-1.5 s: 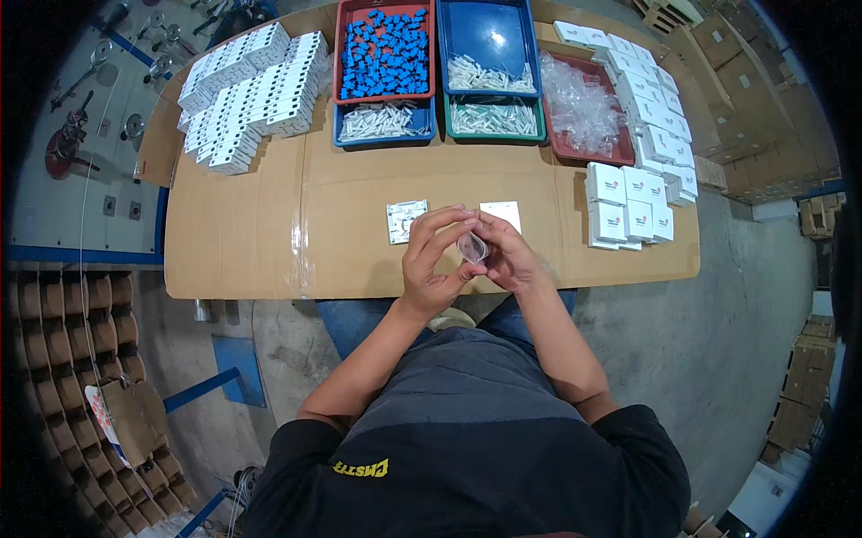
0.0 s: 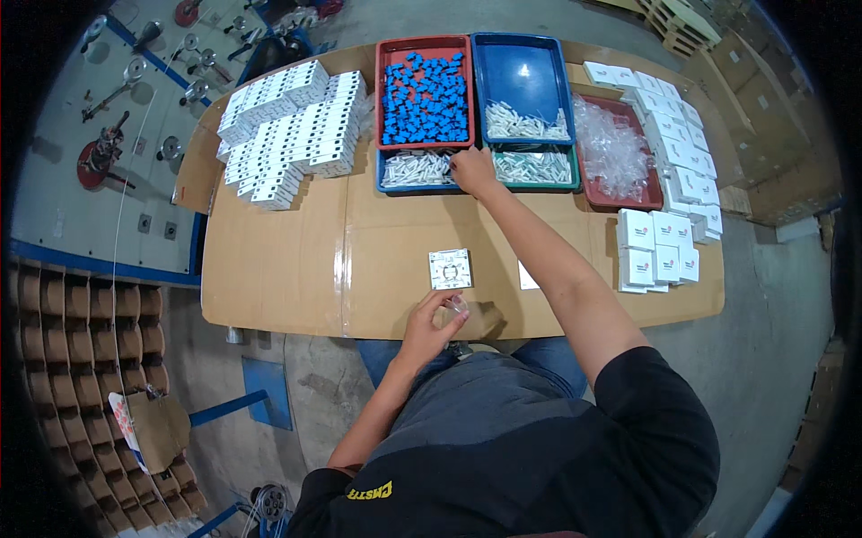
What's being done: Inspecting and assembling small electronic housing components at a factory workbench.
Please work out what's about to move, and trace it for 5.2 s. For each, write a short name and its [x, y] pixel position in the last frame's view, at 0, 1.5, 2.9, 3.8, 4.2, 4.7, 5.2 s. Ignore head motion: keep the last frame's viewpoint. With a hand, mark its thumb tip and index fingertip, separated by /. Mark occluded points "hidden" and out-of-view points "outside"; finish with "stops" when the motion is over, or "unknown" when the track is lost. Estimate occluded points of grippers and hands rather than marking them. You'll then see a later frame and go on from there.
small clear plastic bag: [455, 305] [456, 304] [458, 278] [379, 291] [382, 290] [439, 286] [430, 303]
small white sleeve: hidden [531, 156] [525, 201] hidden hidden hidden hidden
left hand: [466, 316]/[462, 294] [468, 308]/[460, 288] [470, 287]/[460, 266] [388, 288]/[379, 279] [390, 289]/[382, 279] [446, 290]/[440, 277] [441, 308]/[434, 293]
right hand: [459, 170]/[456, 170] [526, 155]/[526, 151] [531, 200]/[529, 193] [446, 349]/[439, 345] [462, 303]/[458, 298] [542, 174]/[544, 169] [499, 129]/[498, 125]

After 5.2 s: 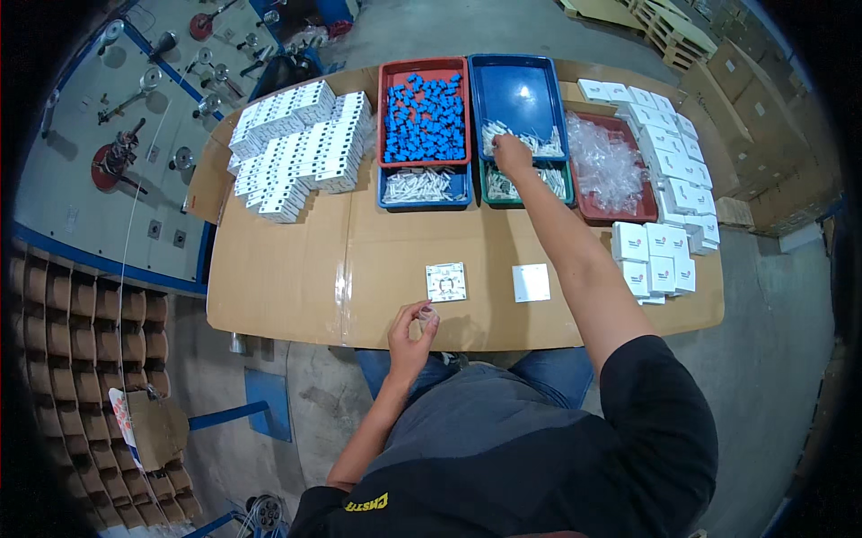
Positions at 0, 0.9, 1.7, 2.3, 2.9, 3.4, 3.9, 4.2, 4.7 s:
small clear plastic bag: [424, 313] [454, 291] [460, 297] [432, 319] [430, 295] [430, 291] [446, 291] [438, 303] [419, 322]
small white wall plug: hidden [467, 283] [459, 305] [430, 324] [434, 303] [431, 300] hidden hidden hidden
left hand: [435, 318]/[428, 303] [470, 298]/[458, 274] [457, 290]/[467, 283] [422, 299]/[445, 302] [409, 279]/[444, 278] [411, 278]/[442, 276] [435, 281]/[454, 280] [427, 292]/[448, 292] [409, 309]/[432, 308]
right hand: [494, 148]/[494, 143] [477, 283]/[474, 274] [505, 238]/[506, 235] [511, 184]/[511, 183] [511, 182]/[513, 182] [501, 193]/[503, 191] [452, 281]/[448, 277] [451, 242]/[449, 239] [446, 189]/[444, 184]

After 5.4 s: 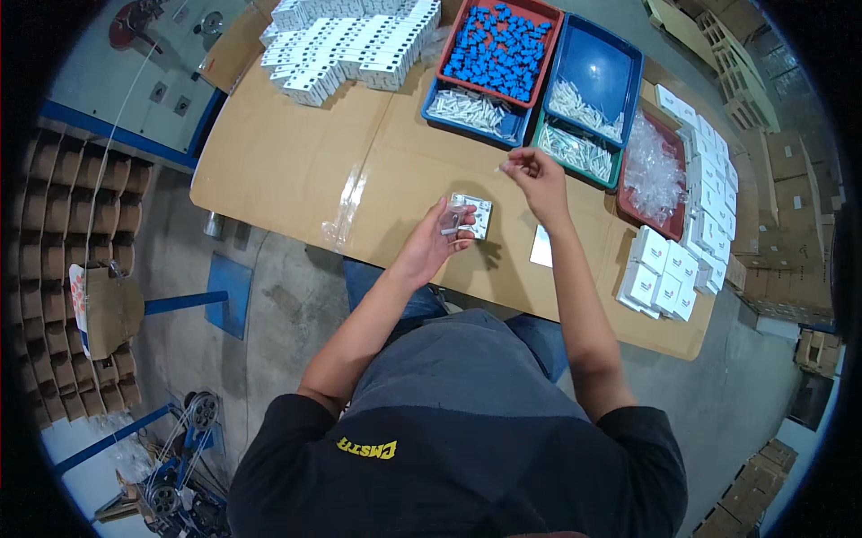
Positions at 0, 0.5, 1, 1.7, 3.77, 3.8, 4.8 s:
small clear plastic bag: [451, 221] [472, 229] [463, 268] [465, 293] [509, 223] stops
small white wall plug: [501, 167] [477, 215] hidden hidden hidden hidden hidden
left hand: [439, 199]/[471, 211] [460, 207]/[484, 220] [459, 269]/[479, 282] [472, 280]/[479, 296] [501, 212]/[531, 224] [501, 212]/[529, 223] [499, 215]/[503, 209]
right hand: [504, 164]/[508, 160] [486, 218]/[482, 215] [522, 201]/[517, 201] [583, 116]/[587, 113] [525, 211]/[525, 213] [525, 211]/[525, 213] [531, 222]/[530, 213]

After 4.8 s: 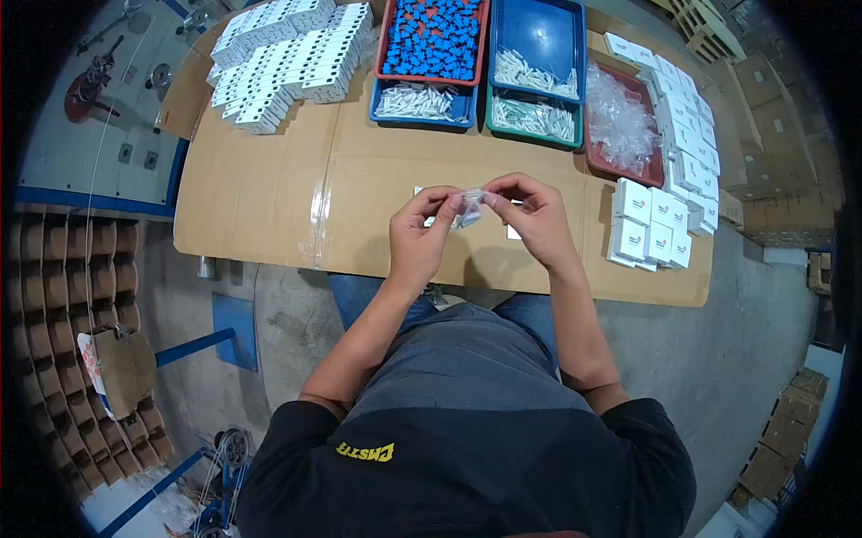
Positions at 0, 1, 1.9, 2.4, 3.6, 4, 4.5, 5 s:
small clear plastic bag: [467, 207] [466, 207] [465, 218] [452, 276] [429, 211] [430, 210] [431, 210] [438, 210]
left hand: [455, 200]/[459, 193] [454, 203]/[457, 198] [460, 207]/[460, 203] [442, 267]/[447, 264] [424, 214]/[425, 204] [422, 213]/[425, 205] [424, 216]/[425, 209] [435, 221]/[431, 211]
right hand: [489, 200]/[487, 191] [478, 203]/[478, 195] [470, 207]/[470, 205] [461, 267]/[455, 263] [439, 217]/[437, 214] [445, 216]/[443, 214] [448, 206]/[444, 205] [454, 208]/[453, 208]

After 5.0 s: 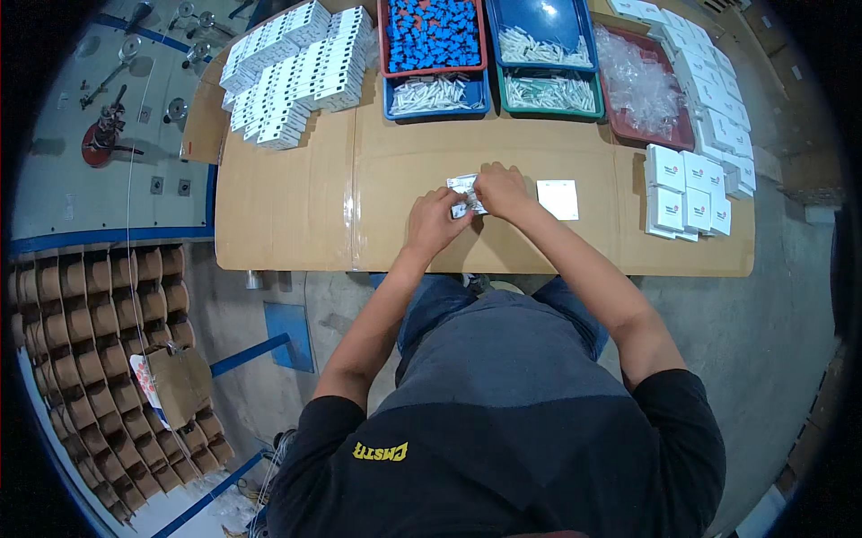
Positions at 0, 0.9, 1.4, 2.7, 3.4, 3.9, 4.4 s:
small blue connector: hidden hidden hidden [475, 10] [470, 184] [460, 184] [461, 182]
left hand: [465, 211]/[461, 202] [474, 219]/[449, 173] [478, 223]/[451, 179] [478, 225]/[450, 182] [478, 221]/[450, 175] stops
right hand: [485, 195]/[484, 195] [494, 175]/[495, 172] [458, 54]/[456, 45] [493, 8]/outside [473, 191]/[473, 178] [467, 191]/[461, 179] [467, 197]/[461, 181]

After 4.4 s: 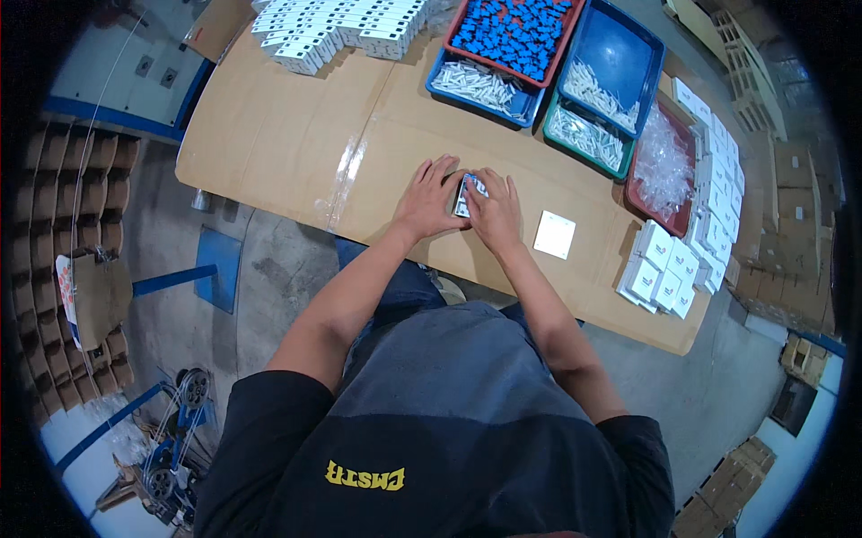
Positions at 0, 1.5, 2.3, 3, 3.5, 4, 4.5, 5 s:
white square housing base: [469, 198] [469, 198] [486, 204] [508, 213] [506, 209] [509, 211] [508, 215] [506, 218]
white square housing lid: [555, 234] [576, 228] [583, 221] [539, 230] [539, 224] [535, 223] [531, 226] [527, 228]
left hand: [469, 221]/[462, 170] [466, 220]/[456, 167] [465, 179]/[493, 173] [497, 188]/[529, 197] [498, 185]/[528, 194] [500, 188]/[528, 197] [498, 191]/[526, 196] [514, 229]/[518, 206]
right hand: [469, 196]/[469, 179] [593, 223]/[575, 210] [597, 213]/[574, 185] [502, 252]/[522, 205] [503, 249]/[523, 202] [501, 252]/[518, 205] [496, 258]/[513, 209] [496, 258]/[536, 207]

